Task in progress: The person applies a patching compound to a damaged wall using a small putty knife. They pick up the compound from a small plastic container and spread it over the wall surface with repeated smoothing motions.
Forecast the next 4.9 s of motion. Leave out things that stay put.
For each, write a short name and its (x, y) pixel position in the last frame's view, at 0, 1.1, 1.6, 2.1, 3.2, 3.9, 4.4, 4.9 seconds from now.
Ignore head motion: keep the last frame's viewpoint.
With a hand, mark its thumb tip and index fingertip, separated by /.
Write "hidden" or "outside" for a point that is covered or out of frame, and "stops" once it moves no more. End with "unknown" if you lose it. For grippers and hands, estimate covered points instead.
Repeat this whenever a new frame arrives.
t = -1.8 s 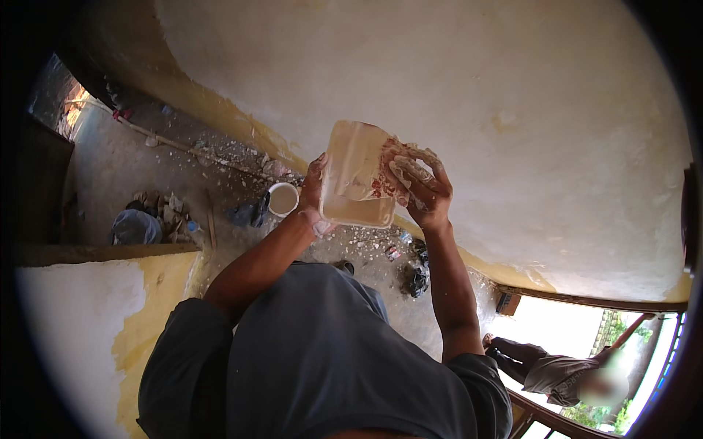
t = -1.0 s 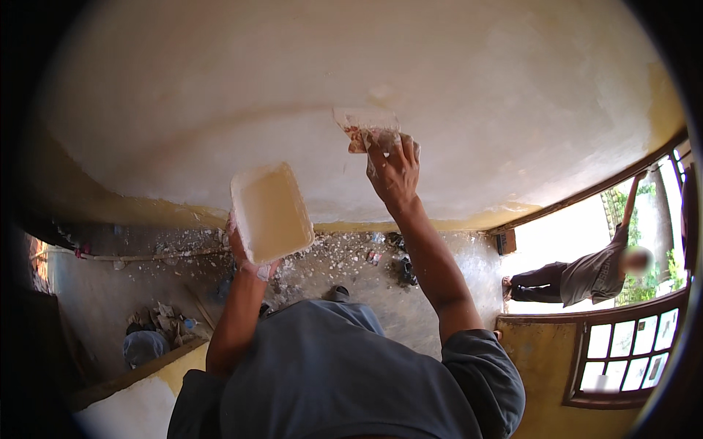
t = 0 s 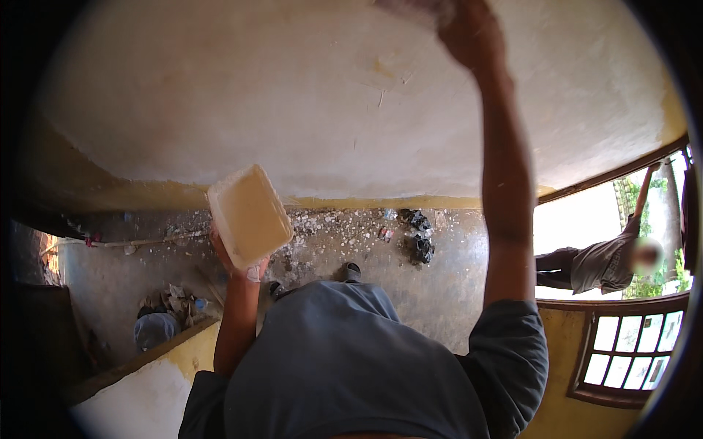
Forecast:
rectangular plastic container of compound: (250, 217) (252, 230) (251, 231) (249, 232) (252, 235) (253, 232) stops
flat putty scraper with red markings: (414, 10) (390, 108) (438, 22) outside hidden outside (369, 83) (382, 85)
left hand: (215, 218)/(235, 192) (216, 241)/(236, 211) (216, 238)/(237, 210) (214, 240)/(234, 210) (215, 245)/(235, 213) (214, 250)/(237, 212) (215, 243)/(238, 206) (222, 240)/(245, 201)
right hand: (441, 20)/outside (406, 123)/(400, 116) (463, 20)/(464, 8) outside unknown

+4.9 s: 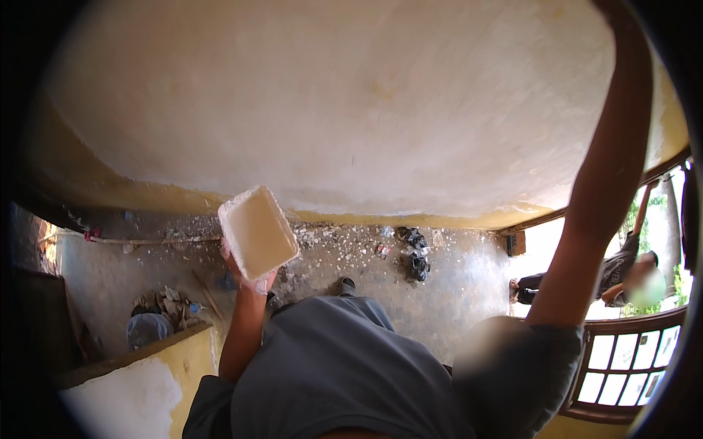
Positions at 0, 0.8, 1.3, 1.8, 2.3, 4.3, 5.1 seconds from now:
rectangular plastic container of compound: (258, 233) (258, 231) (258, 233) (261, 243) (241, 263) (269, 219) (270, 222)
flat putty scraper with red markings: (379, 103) (396, 108) (352, 170) (382, 113) (287, 185) hidden (272, 217)
left hand: (224, 237)/(248, 203) (221, 240)/(244, 208) (220, 240)/(245, 212) (224, 251)/(245, 228) (214, 280)/(223, 259) (235, 218)/(261, 190) (238, 220)/(263, 200)

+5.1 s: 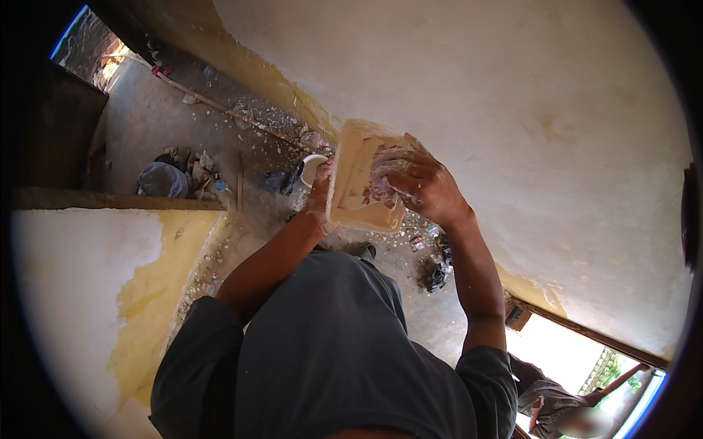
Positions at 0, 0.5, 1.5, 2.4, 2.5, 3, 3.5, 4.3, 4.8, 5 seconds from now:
rectangular plastic container of compound: (365, 177) (365, 177) (374, 162) (333, 148) (331, 152) (303, 156) (299, 160) (305, 172) stops
flat putty scraper with red markings: (373, 176) (371, 171) (428, 172) outside hidden (520, 33) hidden hidden (658, 120) (518, 123)
left hand: (334, 154)/(371, 149) (333, 153)/(371, 151) (329, 134)/(378, 129) (293, 130)/(331, 119) (288, 137)/(329, 124) (262, 147)/(297, 124) (255, 155)/(292, 134) (260, 165)/(297, 146) (285, 185)/(293, 160) (288, 185)/(295, 161)
right hand: (395, 189)/(382, 176) (388, 191)/(387, 179) (429, 212)/(431, 217) unknown

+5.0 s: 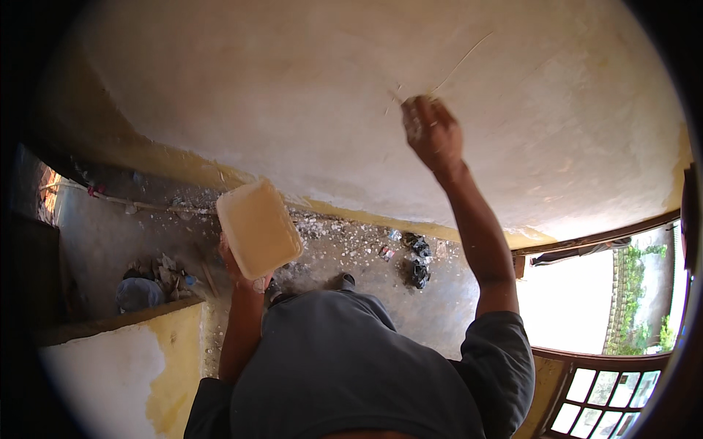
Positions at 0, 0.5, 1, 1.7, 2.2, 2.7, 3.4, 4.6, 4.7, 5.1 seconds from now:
flat putty scraper with red markings: (400, 102) (393, 108) (496, 25) outside (496, 53) outside outside (388, 38) (362, 69) (363, 56)
left hand: (248, 242)/(246, 221) (233, 233)/(249, 212) (229, 236)/(250, 211) (231, 232)/(255, 207) (232, 228)/(254, 206) unknown
right hand: (409, 110)/(411, 106) (409, 117)/(412, 118) (529, 24)/(543, 11) unknown

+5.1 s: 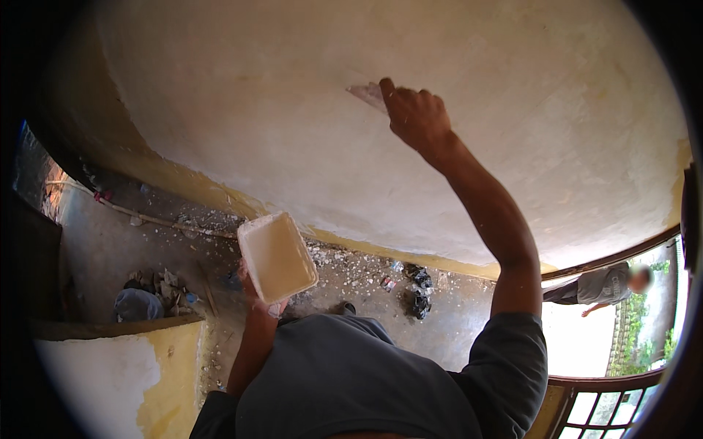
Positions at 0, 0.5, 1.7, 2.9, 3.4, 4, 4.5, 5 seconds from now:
flat putty scraper with red markings: (371, 97) (366, 81) (444, 115) hidden outside outside outside hidden
left hand: (241, 258)/(265, 236) (243, 259)/(265, 237) (245, 256)/(271, 233) (253, 261)/(277, 241) (251, 259)/(280, 230) (250, 253)/(276, 227) (244, 259)/(270, 232) (250, 251)/(272, 219)
right hand: (395, 102)/(389, 86) (412, 77)/(403, 50) (482, 121)/(467, 99) unknown

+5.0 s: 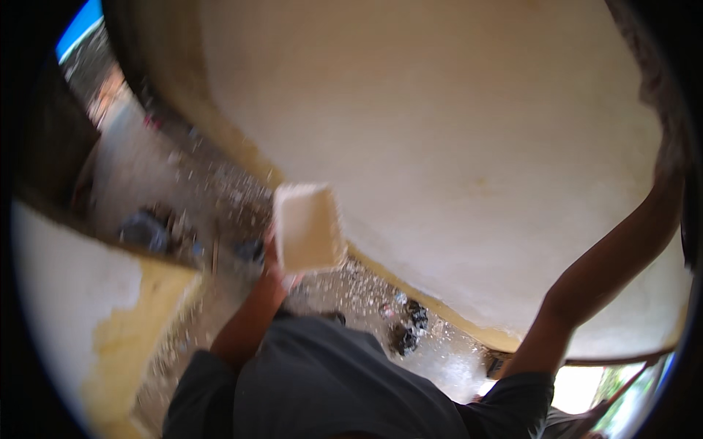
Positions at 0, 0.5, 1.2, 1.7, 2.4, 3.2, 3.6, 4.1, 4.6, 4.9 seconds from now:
rectangular plastic container of compound: (309, 228) (285, 227) (285, 227) (287, 224) (290, 225) (281, 226) (284, 225) (292, 224) (295, 225) (300, 224)
flat putty scraper with red markings: hidden (288, 220) (299, 217) (312, 221) (293, 219) (304, 213) (315, 221) (299, 220) (293, 224) (306, 225)
left hand: (278, 219)/(308, 199) (266, 223)/(283, 205) (268, 219)/(284, 205) (268, 222)/(291, 206) (259, 220)/(282, 205) (251, 216)/(279, 199) (252, 217)/(282, 199) (257, 216)/(287, 200) (260, 213)/(293, 199) (260, 214)/(297, 202)
right hand: (643, 87)/(647, 72) (317, 221)/(301, 211) (321, 225)/(307, 216) (321, 232)/(312, 224) (310, 226)/(299, 216) (326, 227)/(315, 216) (326, 235)/(315, 225) (310, 240)/(298, 227) (310, 239)/(295, 227) (312, 244)/(304, 233)

